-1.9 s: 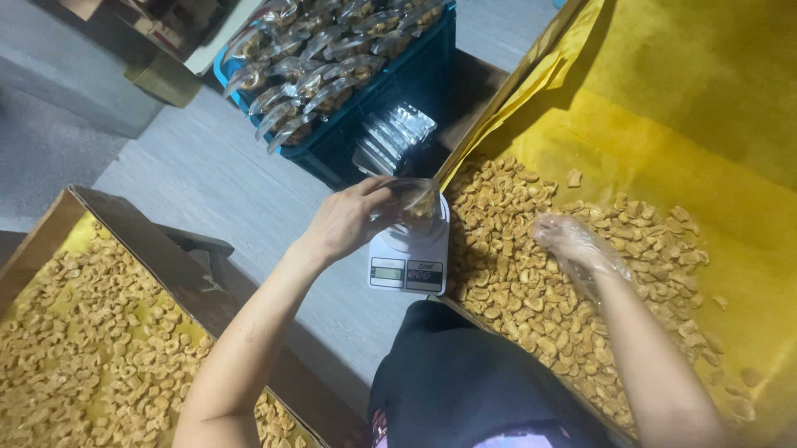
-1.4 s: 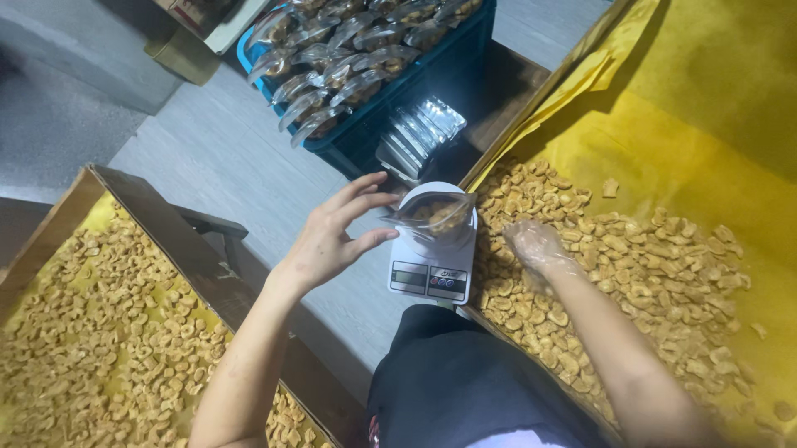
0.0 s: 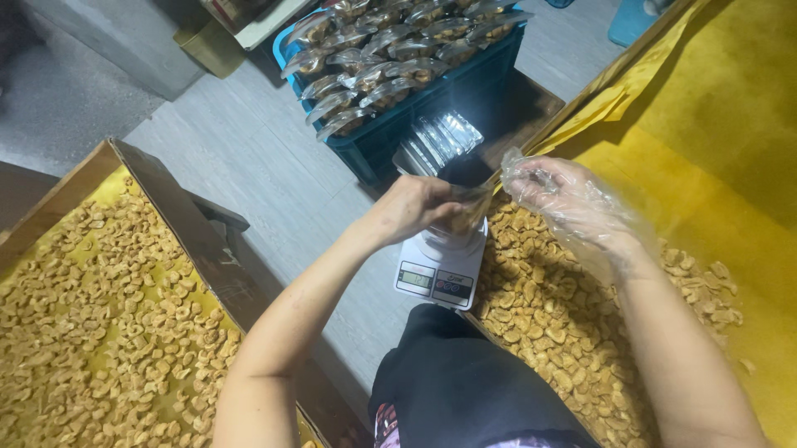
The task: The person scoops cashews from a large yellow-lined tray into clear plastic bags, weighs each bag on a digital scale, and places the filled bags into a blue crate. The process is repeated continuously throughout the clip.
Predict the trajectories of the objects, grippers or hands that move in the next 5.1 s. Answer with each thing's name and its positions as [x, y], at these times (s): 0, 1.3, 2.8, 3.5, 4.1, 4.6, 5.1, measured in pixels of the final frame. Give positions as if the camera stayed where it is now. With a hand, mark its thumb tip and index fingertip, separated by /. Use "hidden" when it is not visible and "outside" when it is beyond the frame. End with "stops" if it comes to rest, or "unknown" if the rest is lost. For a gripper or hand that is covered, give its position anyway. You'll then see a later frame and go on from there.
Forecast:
clear plastic cashew pouch: [458, 217] [512, 309] [495, 190] outside [503, 23] stops
left hand: [460, 211]/[450, 202] [555, 249]/[551, 240] [461, 156]/[495, 133] outside [424, 74]/[434, 58] [431, 165]/[421, 175] [420, 165]/[418, 172]
right hand: [506, 189]/[507, 177] [569, 251]/[560, 239] [528, 149]/[507, 137] outside [481, 4]/outside [487, 127]/[494, 120] [483, 147]/[483, 140]

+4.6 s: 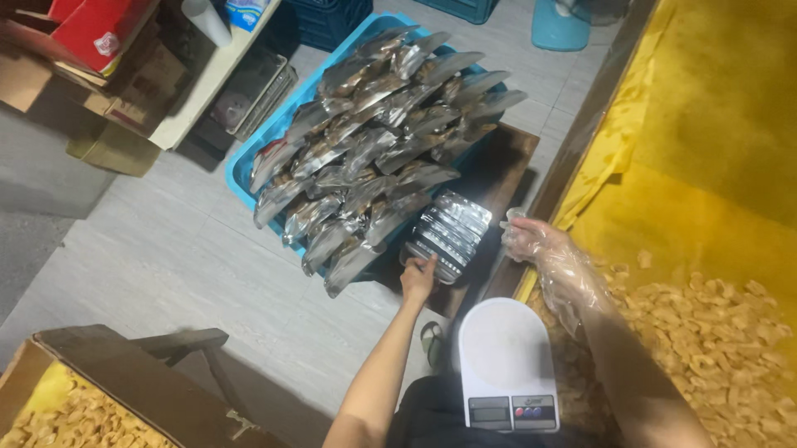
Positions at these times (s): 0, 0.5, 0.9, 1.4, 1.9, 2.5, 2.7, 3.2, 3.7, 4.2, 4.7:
clear plastic cashew pouch: [432, 260] [428, 258] [445, 258] [715, 341] [745, 345] [743, 343] [773, 325] [780, 343] [733, 323] [791, 354] [765, 373]
left hand: [436, 257]/[424, 265] [423, 259]/[422, 265] [448, 269]/[440, 259] [717, 365]/[709, 361] [718, 360]/[732, 339] [690, 335]/[705, 293] [737, 351]/[712, 291] [659, 288]/[647, 274] [646, 270]/[631, 268] [652, 275]/[653, 278] [719, 334]/[737, 331]
right hand: [516, 239]/[513, 222] [521, 267]/[513, 252] [586, 291]/[575, 274] [709, 370]/[690, 356] [753, 365]/[736, 352] [784, 346]/[759, 348] [778, 356]/[752, 358] outside outside outside [782, 368]/[762, 338]

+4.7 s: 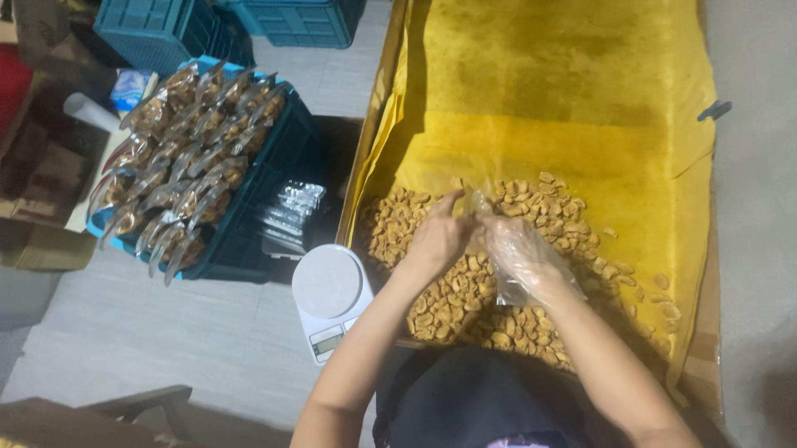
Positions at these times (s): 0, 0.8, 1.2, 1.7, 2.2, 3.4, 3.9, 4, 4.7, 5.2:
clear plastic cashew pouch: [491, 243] [409, 218] [428, 229] [447, 240] [530, 246] [460, 237] [459, 239] [464, 241] [540, 244] [540, 241]
handful of cashews: hidden hidden hidden [503, 251] [566, 230] hidden hidden hidden hidden hidden
handful of cashews: hidden hidden hidden hidden hidden hidden hidden [492, 279] [574, 232] [554, 240]
left hand: [459, 226]/[477, 220] [392, 227]/[400, 193] [410, 235]/[421, 202] [434, 250]/[442, 215] [531, 265]/[522, 215] [447, 251]/[445, 213] [448, 260]/[448, 219] [456, 257]/[455, 208] [543, 264]/[531, 216] [536, 259]/[531, 213]
right hand: [482, 233]/[478, 217] [432, 301]/[438, 277] [455, 303]/[464, 282] [495, 253]/[494, 242] [589, 216]/[592, 202] [490, 322]/[496, 283] [505, 301]/[505, 276] [505, 304]/[513, 275] [592, 225]/[610, 196] [623, 215]/[624, 206]

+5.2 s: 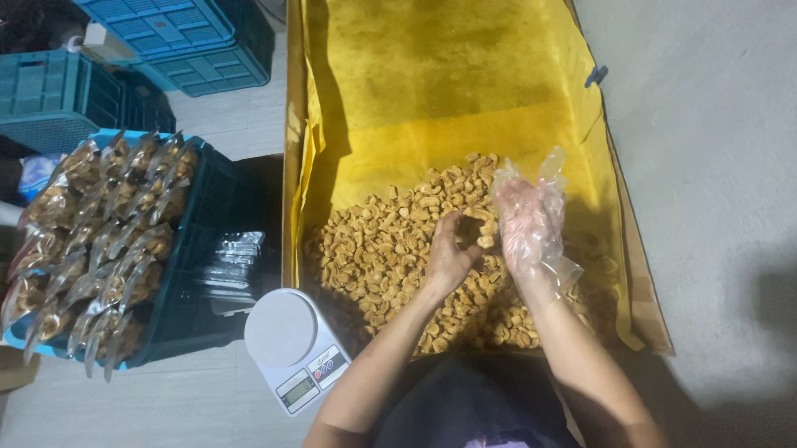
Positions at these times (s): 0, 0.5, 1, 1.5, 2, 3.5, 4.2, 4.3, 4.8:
clear plastic cashew pouch: [477, 233] [466, 256] [452, 254] [445, 250] [468, 246] [442, 261] [416, 269] [425, 277] [424, 282]
handful of cashews: hidden hidden [552, 283] [510, 256] [468, 236] hidden hidden hidden hidden
left hand: [477, 251]/[462, 208] [452, 258]/[461, 235] [432, 266]/[446, 232] [433, 268]/[441, 223] [477, 259]/[462, 223] [425, 277]/[437, 243] [403, 287]/[410, 250] [403, 290]/[410, 254] [403, 293]/[417, 263]
right hand: [538, 190]/[538, 182] [562, 228]/[584, 220] [520, 272]/[536, 254] [549, 257]/[517, 233] [511, 211]/[510, 192] [508, 216]/[498, 191] [532, 316]/[531, 309] [537, 294]/[531, 283] [481, 238]/[451, 228]

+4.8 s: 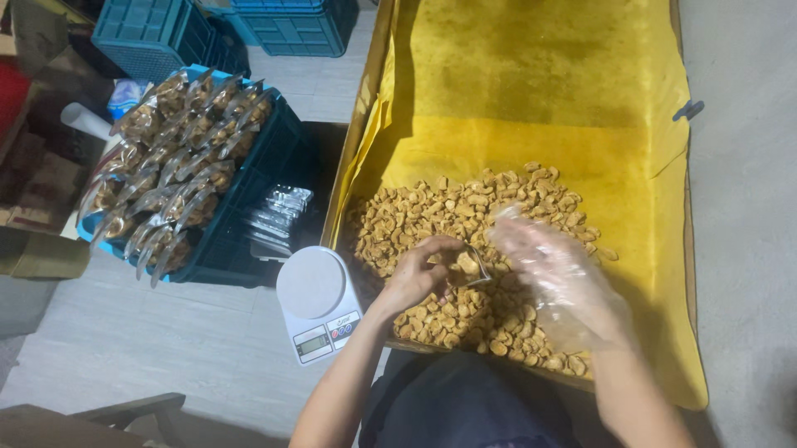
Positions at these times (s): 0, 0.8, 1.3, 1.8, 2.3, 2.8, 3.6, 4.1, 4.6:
clear plastic cashew pouch: [463, 268] [304, 284] [276, 305] [267, 306] [297, 264] [429, 186] [451, 82] [543, 119] [524, 169]
left hand: [442, 272]/[462, 247] [279, 294]/[279, 263] [238, 307]/[229, 285] [257, 330]/[216, 277] [269, 245]/[266, 237] [380, 140]/[376, 148] [491, 162]/[402, 92] [549, 198]/[500, 116] [493, 113]/[497, 119]
right hand: [537, 235]/[508, 219] [496, 262]/[496, 247] [485, 273]/[486, 260] [482, 277]/[490, 266] [453, 290]/[455, 274] [495, 199]/[464, 186] [493, 169]/[486, 148] [558, 198]/[544, 172] [553, 217]/[551, 204]

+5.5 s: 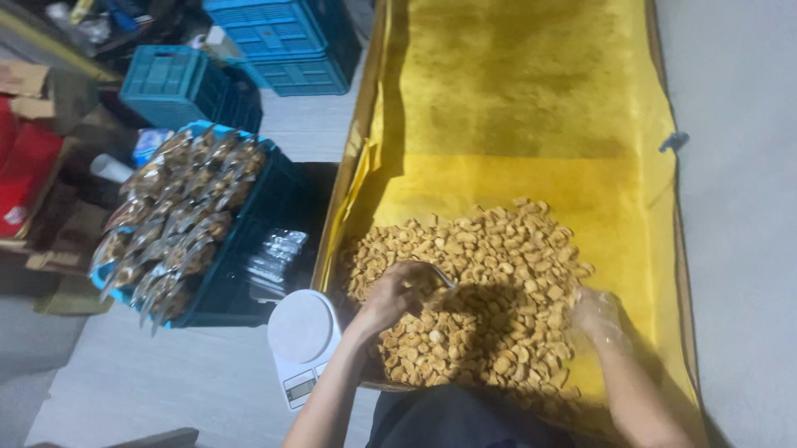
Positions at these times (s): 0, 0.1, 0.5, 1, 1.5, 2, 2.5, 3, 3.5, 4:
clear plastic cashew pouch: [430, 284] [430, 284] [453, 281] [458, 292] [432, 289] [439, 277] [542, 229] [674, 249] [706, 286] [668, 285]
handful of cashews: [578, 302] [576, 315] [538, 255] hidden hidden hidden hidden hidden hidden hidden
left hand: [420, 292]/[433, 278] [425, 291]/[438, 282] [444, 295]/[455, 267] [445, 298]/[457, 270] [411, 294]/[425, 266] [444, 289]/[439, 287] [512, 195]/[494, 191] [711, 196]/[673, 192] [785, 252]/[781, 242] [718, 264]/[712, 251]
right hand: [581, 309]/[577, 300] [575, 315]/[574, 310] [549, 274]/[545, 261] [552, 271]/[564, 255] [573, 338]/[566, 312] [543, 345]/[538, 326] [611, 309]/[589, 282] [702, 331]/[680, 297] [721, 353]/[697, 319] [697, 342]/[683, 321]

